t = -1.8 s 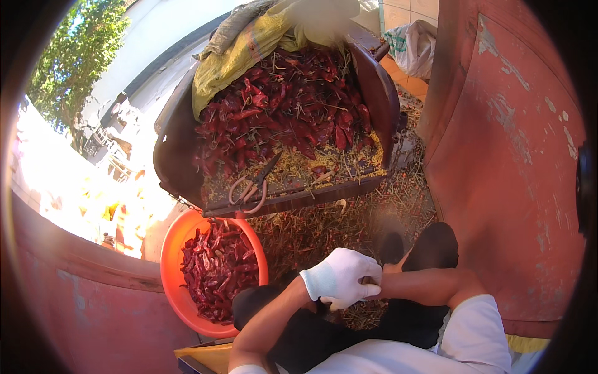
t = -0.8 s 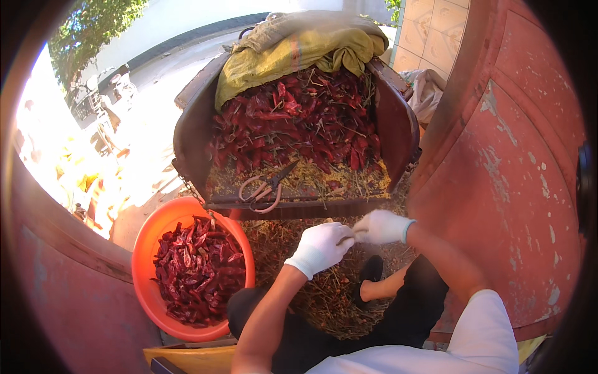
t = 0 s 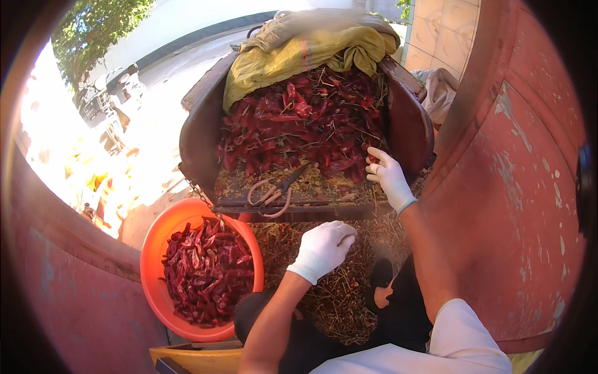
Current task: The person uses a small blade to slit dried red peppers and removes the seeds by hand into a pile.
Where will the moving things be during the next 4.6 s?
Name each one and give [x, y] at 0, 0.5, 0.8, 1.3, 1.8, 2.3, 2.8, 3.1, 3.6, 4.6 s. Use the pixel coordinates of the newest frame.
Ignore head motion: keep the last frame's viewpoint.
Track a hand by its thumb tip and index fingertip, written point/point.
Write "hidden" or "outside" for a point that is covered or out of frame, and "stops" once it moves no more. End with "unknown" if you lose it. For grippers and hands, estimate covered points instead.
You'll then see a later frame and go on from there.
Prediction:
scissors with pinkish handles: [279, 190] [279, 190] [279, 190] [279, 190] [279, 190] [279, 190] [279, 190] [278, 187] [277, 193] [327, 214]
slender dried red pepper: [372, 160] [342, 194] [337, 204] [335, 203] [332, 223] [338, 213] [326, 222] [343, 204] [351, 187] [360, 186]
left hand: [351, 237]/[352, 232] [314, 205]/[312, 190] [332, 215]/[328, 204] [329, 217]/[324, 208] [326, 215]/[324, 214] [303, 202]/[308, 205] [311, 205]/[308, 207] [271, 197]/[263, 186] [278, 216]/[265, 195] [324, 225]/[324, 202]
right hand: [372, 165]/[371, 148] [364, 179]/[348, 183] [349, 192]/[333, 197] [330, 208]/[329, 200] [329, 228]/[334, 222] [336, 217]/[329, 211] [327, 225]/[327, 219] [344, 200]/[332, 199] [356, 187]/[345, 182] [363, 187]/[355, 181]

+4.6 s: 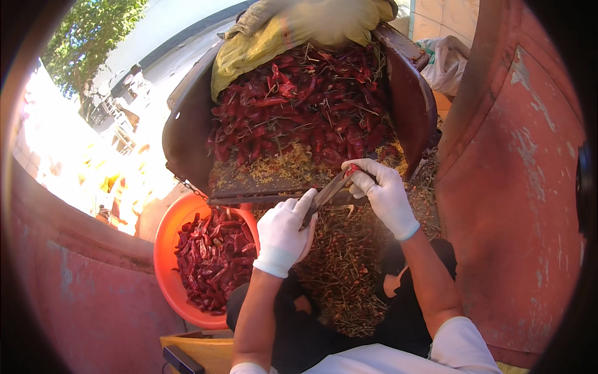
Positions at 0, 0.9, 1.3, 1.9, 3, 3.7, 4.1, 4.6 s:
scissors with pinkish handles: [316, 203] [319, 218] [327, 221] [331, 214] [317, 207] [320, 206] [324, 212] [272, 179]
slender dried red pepper: [351, 171] [355, 175] [352, 172] [366, 192] [337, 189] [339, 186] [341, 188] [355, 169]
left hand: [314, 216]/[312, 190] [328, 230]/[321, 205] [341, 233]/[339, 217] [343, 225]/[336, 202] [324, 214]/[320, 184] [323, 214]/[318, 187] [334, 218]/[328, 201] [270, 184]/[264, 171]
right hand: [354, 172]/[346, 166] [359, 178]/[355, 167] [355, 179]/[353, 166] [362, 173]/[347, 174] [343, 192]/[334, 192] [345, 189]/[339, 187] [346, 186]/[339, 187] [358, 172]/[351, 167]

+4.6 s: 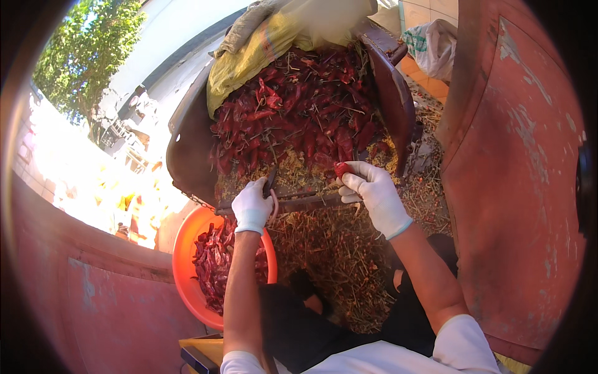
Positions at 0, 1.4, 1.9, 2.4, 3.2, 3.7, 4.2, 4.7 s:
slender dried red pepper: [343, 170] [300, 200] [280, 225] [294, 237] hidden hidden hidden hidden
small dried red pepper: hidden hidden hidden [292, 191] [311, 207] [314, 200] [300, 227] [300, 228]
glossy dried red pepper: hidden hidden hidden hidden hidden hidden [348, 140] [350, 126]
left hand: [270, 192]/[264, 180] [282, 192]/[286, 188] [275, 197]/[279, 182] [295, 191]/[298, 188] [322, 213]/[314, 196] [316, 204]/[319, 198] [284, 195]/[299, 204] [294, 193]/[301, 186]
right hand: [345, 174]/[340, 169] [317, 187]/[315, 183] [336, 161]/[339, 155] [314, 214]/[309, 200] [316, 202]/[312, 195] [332, 175]/[325, 176] [349, 153]/[363, 144] [358, 144]/[358, 145]

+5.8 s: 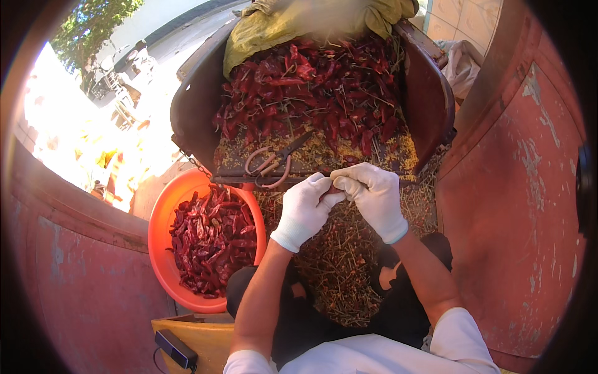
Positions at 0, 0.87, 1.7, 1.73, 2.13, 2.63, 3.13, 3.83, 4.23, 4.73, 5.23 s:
glossy dried red pepper: [332, 189] [319, 186] [315, 189] [317, 190] hidden hidden hidden hidden hidden hidden hidden
pointed dried red pepper: hidden hidden [371, 134] [365, 136] [336, 181] [325, 195] [342, 196] [332, 174] [340, 168] [335, 175] [341, 189]
left hand: [342, 196]/[333, 189] [334, 186]/[332, 173] [332, 180]/[329, 170] [333, 182]/[329, 168] [337, 189]/[337, 168] [342, 196]/[341, 197] [350, 204]/[344, 197] [316, 190]/[308, 175] [211, 202]/[198, 195] [333, 180]/[328, 164] [274, 173]/[266, 156]
right hand: [339, 181]/[336, 173] [382, 145]/[371, 138] [375, 140]/[377, 135] [375, 140]/[375, 136] [346, 175]/[340, 169] [342, 189]/[337, 179] [352, 170]/[344, 169] [335, 179]/[332, 169] [347, 168]/[339, 158] [344, 179]/[337, 172] [349, 184]/[339, 169]

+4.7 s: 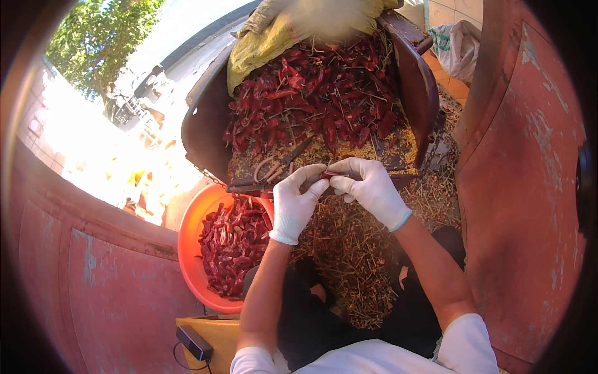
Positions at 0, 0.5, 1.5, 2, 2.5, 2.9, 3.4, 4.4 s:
scissors with pinkish handles: [283, 165] [284, 164] [309, 195] [314, 191] [325, 191] [326, 191] [328, 191] [287, 158]
pointed dried red pepper: [329, 176] [337, 189] [349, 168] [337, 183] [337, 179] [338, 179] [339, 182] [350, 167]
left hand: [326, 181]/[323, 166] [282, 180]/[274, 165] [323, 190]/[319, 182] [327, 190]/[324, 181] [325, 197]/[320, 172] [323, 202]/[322, 173] [323, 201]/[322, 175] [284, 162]/[282, 147]
right hand: [336, 179]/[331, 173] [345, 184]/[334, 170] [355, 165]/[355, 164] [332, 191]/[331, 173] [340, 178]/[337, 172] [343, 184]/[337, 177] [338, 186]/[336, 182] [356, 166]/[351, 163]

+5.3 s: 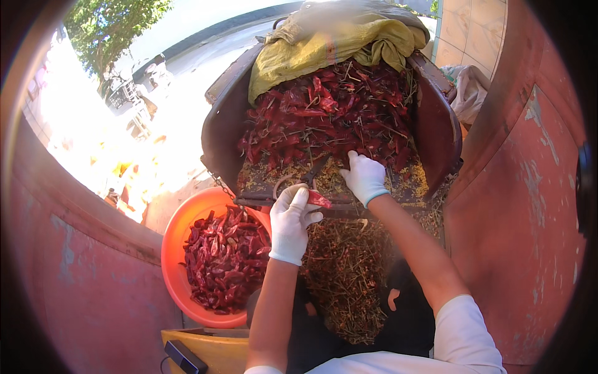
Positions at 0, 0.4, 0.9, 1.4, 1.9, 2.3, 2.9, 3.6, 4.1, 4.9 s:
pointed dried red pepper: [318, 199] [317, 208] [342, 215] [334, 223] [329, 231] [334, 247] hidden hidden hidden hidden
broad dried red pepper: hidden [368, 157] [342, 186] [335, 192] [328, 195] [340, 209] [342, 221] [345, 215] [387, 168] [338, 210]
left hand: [300, 189]/[306, 185] [304, 192]/[307, 185] [336, 197]/[337, 194] [334, 198]/[337, 201] [334, 203]/[327, 204] [349, 220]/[336, 218] [344, 226]/[335, 224] [342, 224]/[341, 210] [315, 213]/[309, 207] [346, 219]/[339, 202]
right hand: [344, 171]/[354, 157] [373, 165]/[377, 158] [351, 206]/[353, 197] [340, 213]/[340, 204] [352, 212]/[351, 200] [350, 209]/[350, 201] [347, 217]/[349, 209] [351, 206]/[351, 207] [398, 160]/[393, 162] [345, 209]/[343, 203]

